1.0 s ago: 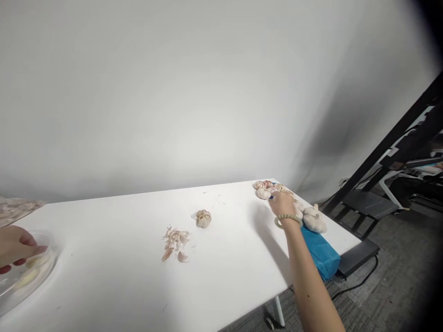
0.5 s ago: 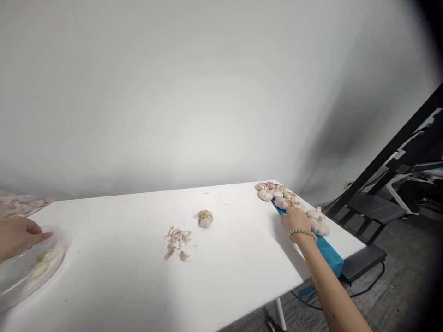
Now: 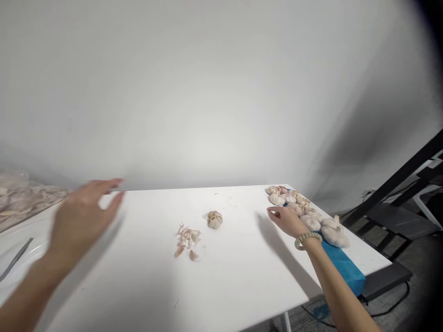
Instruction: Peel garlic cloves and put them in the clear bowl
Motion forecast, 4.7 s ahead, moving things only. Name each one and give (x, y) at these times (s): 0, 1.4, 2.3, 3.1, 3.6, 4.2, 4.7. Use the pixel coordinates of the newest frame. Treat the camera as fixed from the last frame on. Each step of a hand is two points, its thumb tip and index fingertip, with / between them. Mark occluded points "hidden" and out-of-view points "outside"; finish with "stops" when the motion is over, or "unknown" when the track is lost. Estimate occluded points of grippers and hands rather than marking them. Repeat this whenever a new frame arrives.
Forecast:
left hand: (120, 194)/(118, 183) (184, 237)/(186, 244) (184, 237)/(188, 241) (185, 234)/(189, 235) (186, 238)/(189, 245) (182, 238)/(189, 237) (183, 236)/(186, 242)
right hand: (272, 214)/(268, 212) (189, 236)/(196, 240) (191, 232)/(189, 241) (191, 234)/(185, 233) (192, 235)/(186, 238) (192, 236)/(186, 236) (191, 239)/(185, 241)

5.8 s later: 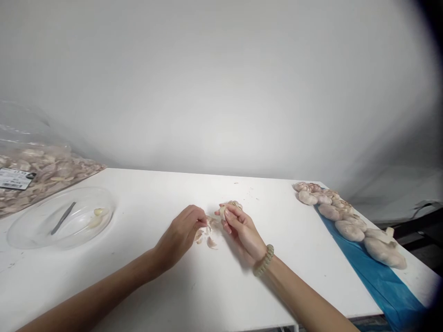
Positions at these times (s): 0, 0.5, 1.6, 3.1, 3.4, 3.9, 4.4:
garlic clove: (223, 213) (212, 220) (212, 227) (213, 221) (218, 215) (212, 223) (210, 227)
left hand: (200, 220)/(205, 229) (204, 221)/(207, 220) (203, 223)/(204, 230) (203, 224)/(205, 231) (200, 218)/(202, 225) (205, 222)/(210, 223) (203, 223)/(204, 228)
right hand: (226, 210)/(221, 207) (213, 225)/(211, 215) (208, 232)/(217, 231) (219, 217)/(214, 218) (224, 212)/(222, 211) (210, 229)/(214, 227) (206, 235)/(211, 231)

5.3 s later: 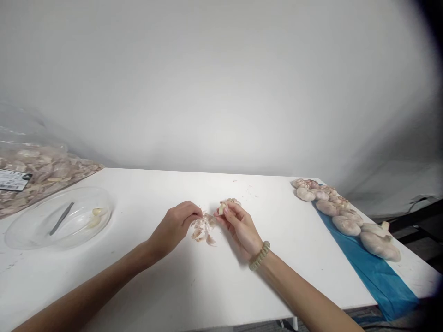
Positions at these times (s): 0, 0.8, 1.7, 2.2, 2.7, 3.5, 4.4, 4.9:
garlic clove: (221, 210) (211, 221) (209, 221) (211, 219) (211, 219) (210, 223) (214, 218) (212, 219)
left hand: (196, 214)/(201, 221) (201, 223)/(210, 223) (201, 221)/(206, 223) (203, 221)/(210, 219) (203, 225)/(210, 225) (202, 224)/(205, 230) (189, 213)/(188, 220) (204, 223)/(210, 221)
right hand: (225, 207)/(222, 206) (213, 218)/(211, 220) (213, 220)/(207, 216) (215, 217)/(212, 216) (214, 218)/(213, 221) (213, 221)/(209, 217) (216, 218)/(219, 211) (214, 220)/(213, 215)

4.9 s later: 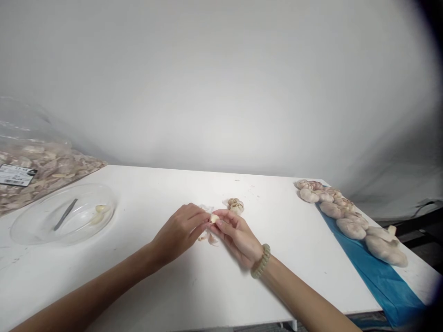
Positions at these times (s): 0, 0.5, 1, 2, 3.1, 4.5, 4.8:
right hand: (216, 220)/(215, 215) (216, 221)/(216, 218) (215, 225)/(217, 220) (217, 218)/(207, 217) (213, 230)/(212, 228) (218, 220)/(207, 221) (222, 215)/(213, 211)

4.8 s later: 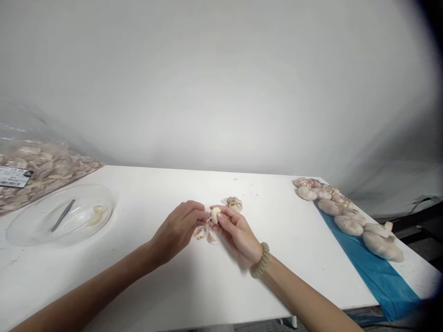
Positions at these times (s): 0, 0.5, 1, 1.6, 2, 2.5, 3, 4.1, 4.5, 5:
garlic clove: (215, 215) (223, 207) (218, 216) (212, 217) (212, 216) (215, 217) (216, 211) (210, 219) (211, 222) (214, 222)
left hand: (200, 219)/(206, 223) (198, 217)/(203, 223) (207, 223)/(213, 222) (203, 218)/(206, 221) (201, 216)/(204, 219) (201, 211)/(204, 216) (199, 218)/(205, 219) (204, 218)/(208, 213) (205, 220)/(207, 222) (203, 219)/(205, 223)
right hand: (219, 214)/(211, 210) (227, 205)/(225, 206) (215, 215)/(220, 217) (212, 223)/(216, 219) (212, 224)/(218, 220) (215, 224)/(220, 215) (219, 212)/(215, 210) (213, 223)/(209, 216) stops

